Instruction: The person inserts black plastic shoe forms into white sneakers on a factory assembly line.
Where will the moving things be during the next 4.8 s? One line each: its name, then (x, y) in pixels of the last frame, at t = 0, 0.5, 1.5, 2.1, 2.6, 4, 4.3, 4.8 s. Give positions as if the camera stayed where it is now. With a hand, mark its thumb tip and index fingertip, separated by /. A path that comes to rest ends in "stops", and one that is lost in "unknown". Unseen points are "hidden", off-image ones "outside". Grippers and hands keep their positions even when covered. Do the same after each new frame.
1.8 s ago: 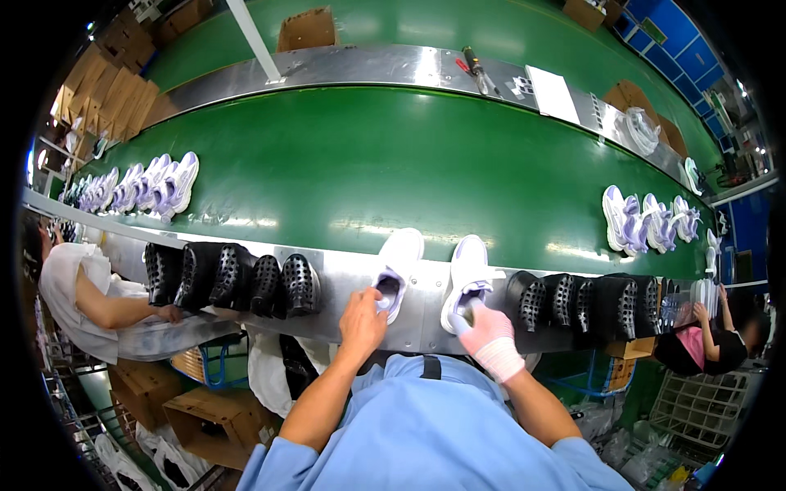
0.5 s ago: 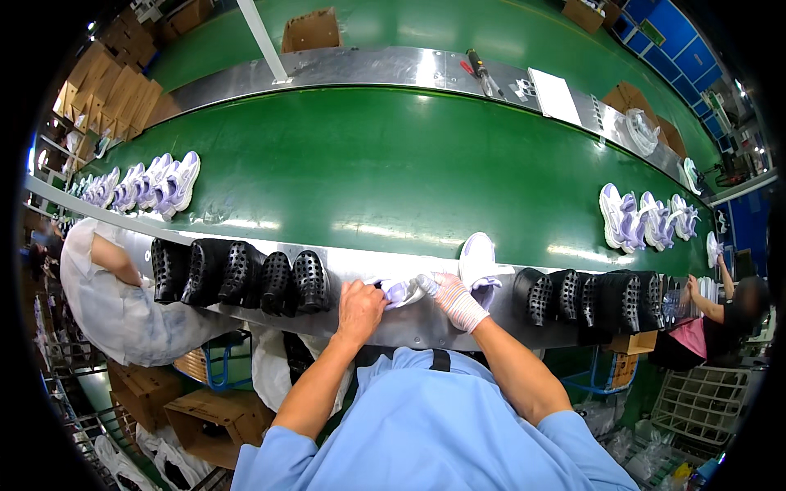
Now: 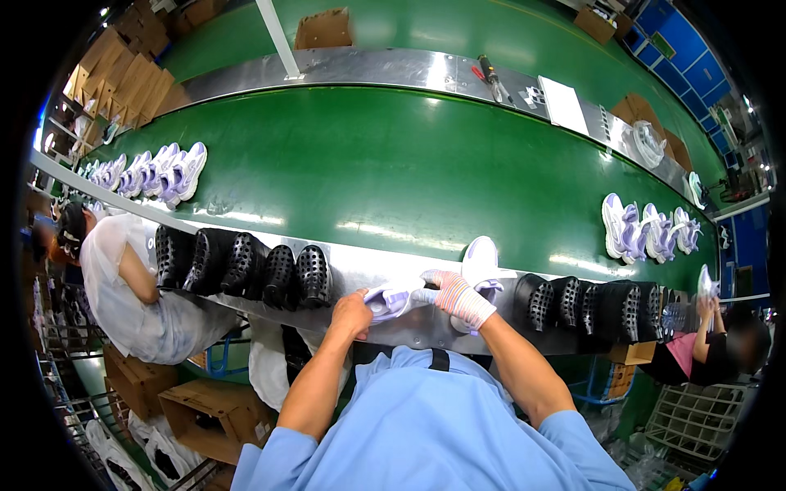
white and lavender sneaker: (393, 300) (383, 305) (395, 274) (390, 273) (382, 274) stops
left hand: (364, 309)/(364, 291) (355, 304)/(375, 282) (374, 313)/(367, 310) (382, 295)/(382, 291) (382, 295)/(385, 290) (442, 298)/(436, 289) (470, 304)/(451, 304) (454, 308)/(440, 308)
right hand: (412, 295)/(415, 289) (404, 320)/(403, 310) (395, 311)/(415, 307) (400, 305)/(412, 309) (399, 307)/(406, 309) (459, 305)/(473, 288) (444, 311)/(448, 314) (441, 316)/(442, 313)

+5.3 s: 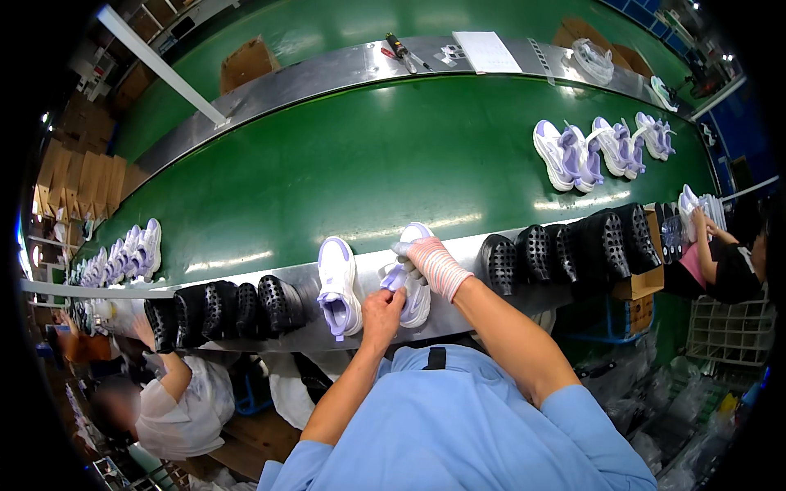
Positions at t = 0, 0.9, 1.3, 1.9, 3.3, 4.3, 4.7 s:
white and lavender sneaker: (338, 285) (338, 285) (338, 285) (338, 285) (341, 272) (294, 196) (276, 205)
white and lavender sneaker: (411, 277) (407, 273) (412, 269) (409, 267) (376, 259) (329, 197) (310, 200)
white and lavender sneaker: (551, 155) (551, 155) (551, 155) (551, 155) (551, 155) (551, 155) (528, 150)
white and lavender sneaker: (578, 158) (578, 158) (578, 158) (578, 158) (578, 158) (578, 158) (554, 145)
left hand: (403, 290)/(397, 301) (392, 287)/(396, 297) (403, 301)/(398, 300) (393, 315)/(390, 299) (371, 324)/(366, 323) (315, 243)/(313, 221) (334, 318)/(329, 310)
right hand: (394, 245)/(401, 261) (409, 283)/(421, 282) (424, 297)/(437, 294) (418, 302)/(433, 303) (355, 302)/(348, 295) (526, 197)/(532, 181) (550, 190)/(555, 180)

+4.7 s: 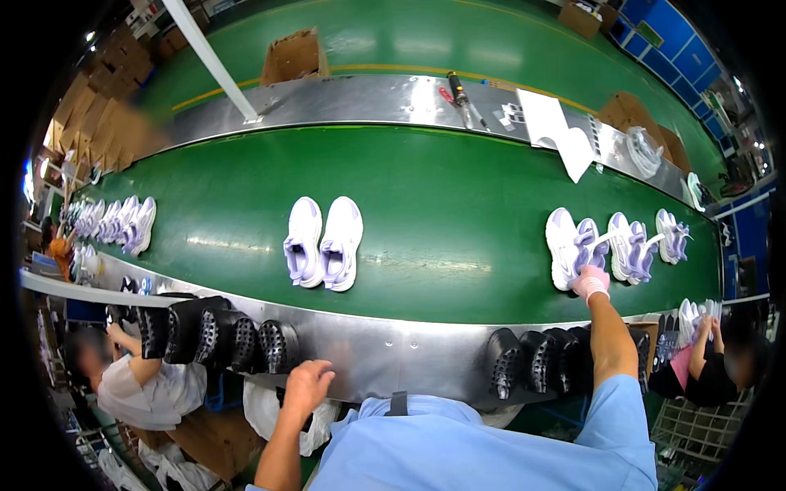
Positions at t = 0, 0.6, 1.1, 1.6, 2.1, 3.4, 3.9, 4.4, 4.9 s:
white and lavender sneaker: (564, 248) (382, 335) (369, 384) (352, 369) (352, 369) (352, 369) (352, 369) (358, 369) (383, 377)
white and lavender sneaker: (589, 249) (427, 345) (419, 387) (419, 387) (394, 359) (416, 348) (416, 363) stops
black perforated shoe form: hidden hidden (569, 357) (537, 392) (425, 397) (426, 346) (420, 363) stops
black perforated shoe form: hidden hidden hidden hidden (216, 333) (216, 333) (216, 333) (199, 327) (359, 398)
left hand: (333, 373)/(330, 363) (395, 350)/(368, 302) (363, 343)/(362, 326) (455, 403)/(466, 360) (407, 356)/(390, 320) (363, 380)/(342, 355) (301, 375)/(291, 364) (206, 365)/(182, 355) (330, 405)/(347, 340)
right hand: (570, 283)/(576, 273) (402, 381)/(411, 375) (556, 383)/(579, 379) (532, 418)/(554, 404) (428, 404)/(441, 403) (431, 350)/(444, 342) (437, 368)/(456, 362) (373, 391)/(381, 374) (366, 419)/(342, 398)

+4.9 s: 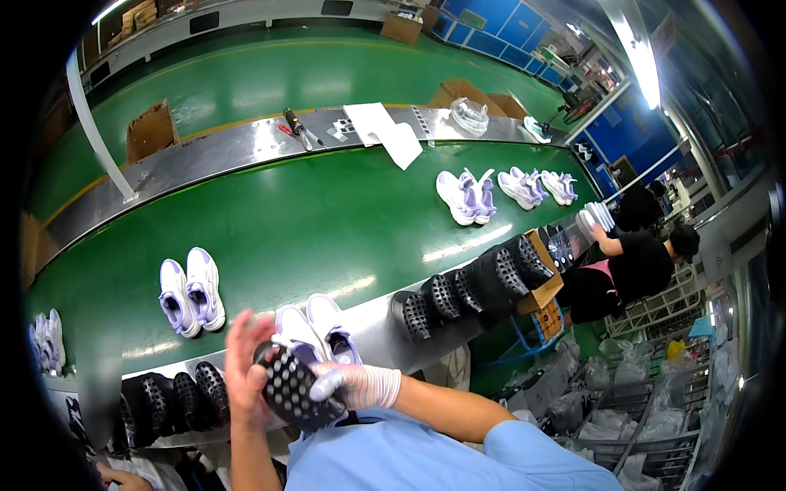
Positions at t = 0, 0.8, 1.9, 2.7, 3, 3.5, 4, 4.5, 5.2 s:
white and lavender sneaker: (298, 336) (296, 344) (302, 345) (289, 349) (287, 342) (292, 356) (308, 371) (295, 370) (304, 395)
black perforated shoe form: (297, 385) (328, 375) (310, 356) hidden hidden hidden hidden hidden hidden
left hand: (265, 372)/(259, 324) (300, 348)/(288, 338) (299, 376)/(285, 344) (285, 373)/(274, 354) (291, 364)/(289, 347) (312, 390)/(307, 385) (319, 402)/(299, 394) (271, 393)/(264, 361) (276, 393)/(278, 363)
right hand: (309, 394)/(282, 389) (339, 378)/(357, 375) (311, 365)/(326, 360) (291, 338)/(286, 333) (302, 334)/(299, 335) (304, 343)/(312, 347) (313, 358)/(312, 353) (316, 386)/(313, 380) (303, 391)/(311, 376)

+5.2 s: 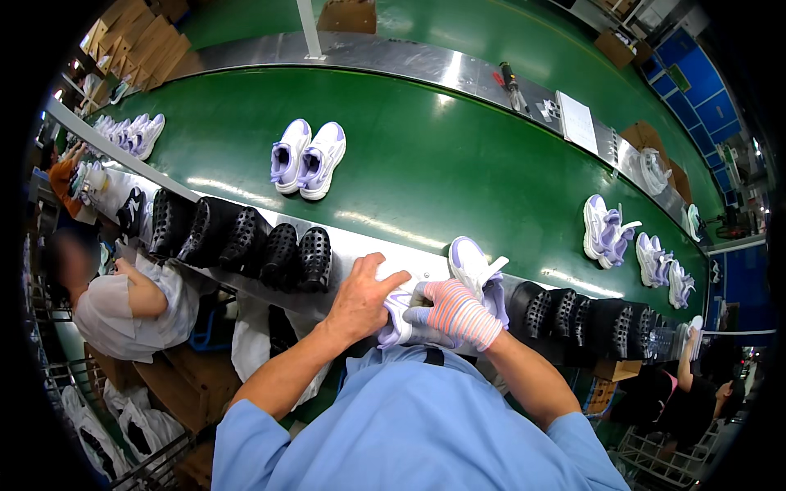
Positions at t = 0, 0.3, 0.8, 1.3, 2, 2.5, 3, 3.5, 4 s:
white and lavender sneaker: (405, 318) (403, 278) (400, 267) (409, 268) stops
white and lavender sneaker: (478, 277) (478, 277) (478, 277) (486, 276) (472, 282) (479, 279) (468, 275) (464, 291) (459, 290)
left hand: (380, 300)/(406, 275) (373, 306)/(369, 294) (396, 292)/(395, 284) (410, 331)/(414, 319) (439, 288)/(432, 282) (463, 300)/(446, 298) (448, 299)/(433, 301) (436, 297)/(425, 307) (435, 297)/(424, 306)
right hand: (408, 314)/(422, 305) (407, 289)/(419, 284) (401, 301)/(415, 307) (485, 302)/(502, 285) (466, 301)/(460, 284) (441, 306)/(446, 308) (437, 308)/(439, 315) (462, 276)/(455, 289) (452, 275)/(451, 283)

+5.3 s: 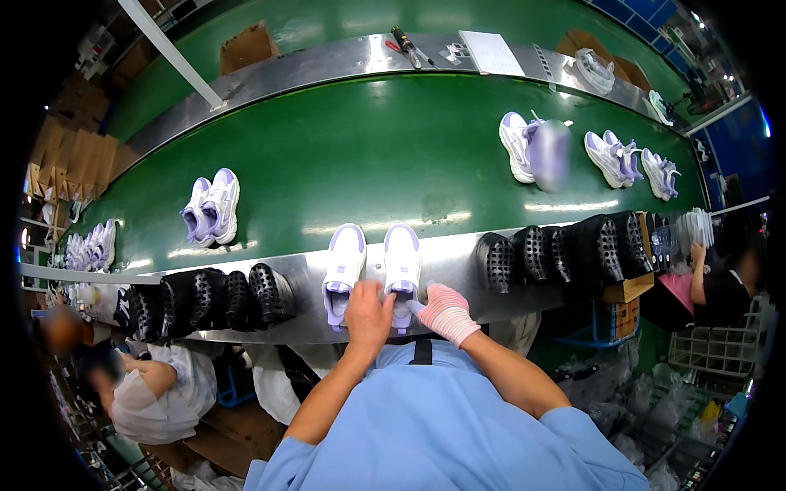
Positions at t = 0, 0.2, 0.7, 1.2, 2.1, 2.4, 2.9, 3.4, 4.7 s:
white and lavender sneaker: (344, 274) (344, 274) (341, 272) (336, 257) (272, 193) stops
white and lavender sneaker: (402, 271) (403, 268) (388, 271) (375, 252) (308, 186) stops
white and lavender sneaker: (517, 147) (517, 147) (517, 147) (517, 147) (508, 143) (403, 199) (344, 288) stops
white and lavender sneaker: (549, 155) (549, 155) (549, 155) (549, 155) (538, 142) (442, 187) (382, 267) (382, 267) (401, 251)
black perforated shoe form: hidden hidden hidden hidden hidden (556, 252) (556, 252) (556, 258) (420, 269)
left hand: (393, 292)/(385, 290) (395, 291)/(393, 287) (345, 326)/(349, 314) (372, 308)/(367, 291) (343, 326)/(337, 315) (378, 272)/(355, 241) (321, 269)/(306, 238) (397, 275)/(401, 268) (415, 261)/(416, 252)
right hand: (410, 302)/(428, 298) (410, 300)/(425, 300) (405, 295)/(413, 296) (388, 284)/(405, 283) (518, 171)/(524, 166) (443, 228)/(444, 223) (499, 299)/(516, 284) (554, 285)/(570, 277) (422, 286)/(428, 283)

